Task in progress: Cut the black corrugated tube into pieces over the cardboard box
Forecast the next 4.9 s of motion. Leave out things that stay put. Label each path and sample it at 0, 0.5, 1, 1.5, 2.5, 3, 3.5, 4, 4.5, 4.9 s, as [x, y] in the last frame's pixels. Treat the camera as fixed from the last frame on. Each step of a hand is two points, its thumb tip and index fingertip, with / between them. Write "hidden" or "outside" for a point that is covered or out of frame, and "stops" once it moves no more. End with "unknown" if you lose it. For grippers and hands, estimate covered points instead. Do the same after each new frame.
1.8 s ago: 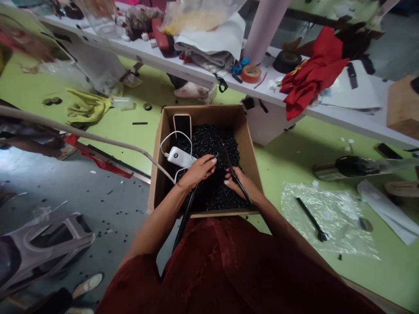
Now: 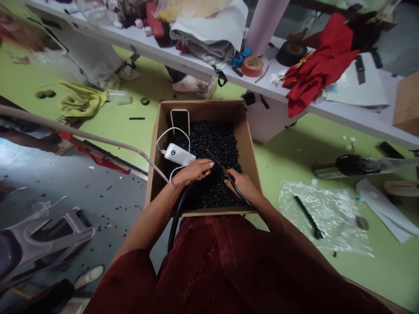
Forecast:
black-handled scissors: [227, 174] [227, 175] [228, 169] [227, 169] [227, 171] [228, 171] [228, 172] [229, 170] [232, 165] [229, 168]
left hand: [216, 164]/[210, 170] [215, 164]/[210, 170] [210, 162]/[210, 162] [211, 157]/[214, 154] [215, 161]/[215, 164] [216, 162]/[215, 165] [215, 162]/[212, 168] [211, 163]/[213, 165] [214, 156]/[214, 155] [213, 155]/[210, 157]
right hand: [227, 181]/[224, 177] [228, 181]/[225, 178] [225, 176]/[224, 171] [223, 177]/[224, 168] [221, 180]/[222, 169] [224, 177]/[224, 174] [225, 178]/[225, 175] [225, 175]/[226, 173] [227, 171]/[227, 168] [223, 175]/[224, 166]

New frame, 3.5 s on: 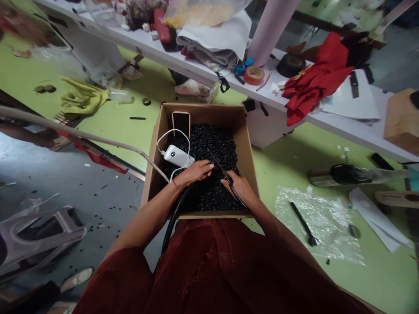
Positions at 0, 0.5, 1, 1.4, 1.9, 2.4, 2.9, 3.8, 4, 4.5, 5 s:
black corrugated tube: [177, 206] [179, 206] [184, 204] [183, 204] [182, 204] [179, 204] [178, 204] [179, 205] [179, 204] [185, 200] [185, 198]
left hand: [215, 166]/[211, 171] [211, 166]/[212, 169] [213, 160]/[214, 158] [212, 158]/[210, 161] [214, 161]/[215, 159] [215, 165]/[219, 164] [216, 166]/[219, 167] [214, 165]/[211, 170] [213, 165]/[211, 169] [213, 159]/[215, 156] [210, 155]/[215, 161]
right hand: [223, 181]/[224, 178] [224, 179]/[225, 176] [226, 175]/[226, 172] [222, 179]/[223, 170] [220, 181]/[222, 172] [220, 181]/[223, 171] [224, 180]/[224, 175] [225, 180]/[226, 177] [225, 178]/[227, 175] [225, 177]/[227, 173] [225, 175]/[227, 169]

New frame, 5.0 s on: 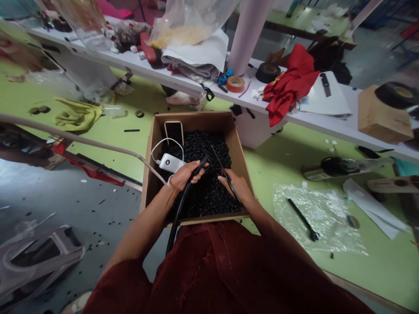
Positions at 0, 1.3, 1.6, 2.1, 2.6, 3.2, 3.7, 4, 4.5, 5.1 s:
left hand: [202, 160]/[209, 166] [206, 168]/[209, 165] [207, 169]/[210, 166] [205, 163]/[205, 171] [206, 163]/[203, 166] [205, 162]/[207, 165] [207, 164]/[210, 160] [208, 165]/[210, 161] [208, 167]/[211, 164] [209, 169]/[210, 170]

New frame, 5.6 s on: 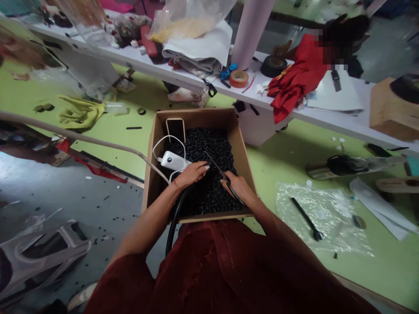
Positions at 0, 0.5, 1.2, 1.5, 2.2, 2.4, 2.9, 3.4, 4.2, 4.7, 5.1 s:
left hand: [210, 168]/[209, 171] [209, 169]/[211, 163] [205, 158]/[209, 164] [208, 161]/[209, 160] [207, 163]/[209, 159] [207, 163]/[210, 159] [210, 166]/[212, 161] [209, 166]/[212, 162] [207, 163]/[208, 168] [211, 164]/[212, 162] [210, 162]/[211, 158]
right hand: [223, 181]/[223, 179] [224, 177]/[225, 175] [221, 178]/[224, 166] [221, 178]/[223, 168] [218, 182]/[220, 172] [218, 182]/[220, 172] [219, 180]/[221, 171] [221, 179]/[222, 176] [222, 178]/[224, 175] [222, 176]/[223, 172] [219, 181]/[223, 168]

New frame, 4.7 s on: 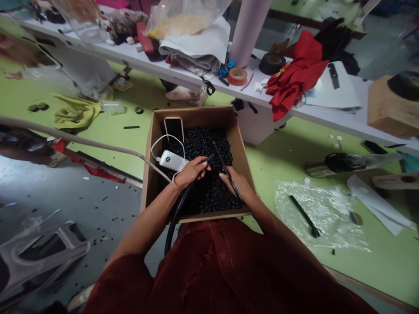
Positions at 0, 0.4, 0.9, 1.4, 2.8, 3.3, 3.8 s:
left hand: [209, 163]/[210, 161] [209, 161]/[210, 157] [209, 163]/[210, 157] [209, 163]/[211, 158] [209, 169]/[210, 167] [207, 170]/[208, 172] [210, 172]/[212, 168]
right hand: [221, 175]/[222, 170] [218, 180]/[222, 167] [217, 180]/[220, 169] [218, 180]/[220, 169] [221, 180]/[222, 178] stops

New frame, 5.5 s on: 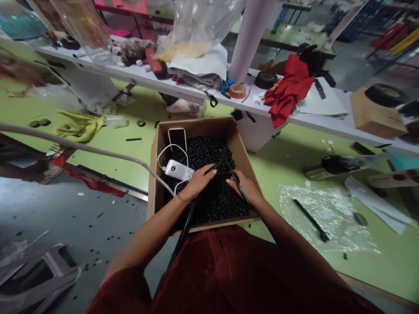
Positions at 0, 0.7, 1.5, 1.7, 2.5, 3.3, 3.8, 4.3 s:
black corrugated tube: [192, 209] [192, 210] [190, 209] [189, 210] [186, 213] [185, 217] [198, 207] [192, 209]
black-handled scissors: [233, 175] [234, 179] [233, 180] [232, 181] [229, 184] [231, 182] [234, 179] [232, 176]
left hand: [216, 170]/[217, 165] [215, 170]/[219, 170] [215, 172]/[219, 167] [216, 171]/[220, 168] [213, 175]/[213, 180] [214, 175]/[216, 178] [218, 173]/[220, 171] [212, 168]/[212, 164]
right hand: [228, 181]/[229, 172] [227, 186]/[228, 176] [228, 186]/[227, 179] [229, 186]/[228, 182] [228, 188]/[229, 187] [229, 185]/[229, 182] [230, 182]/[230, 177] [229, 183]/[229, 177]

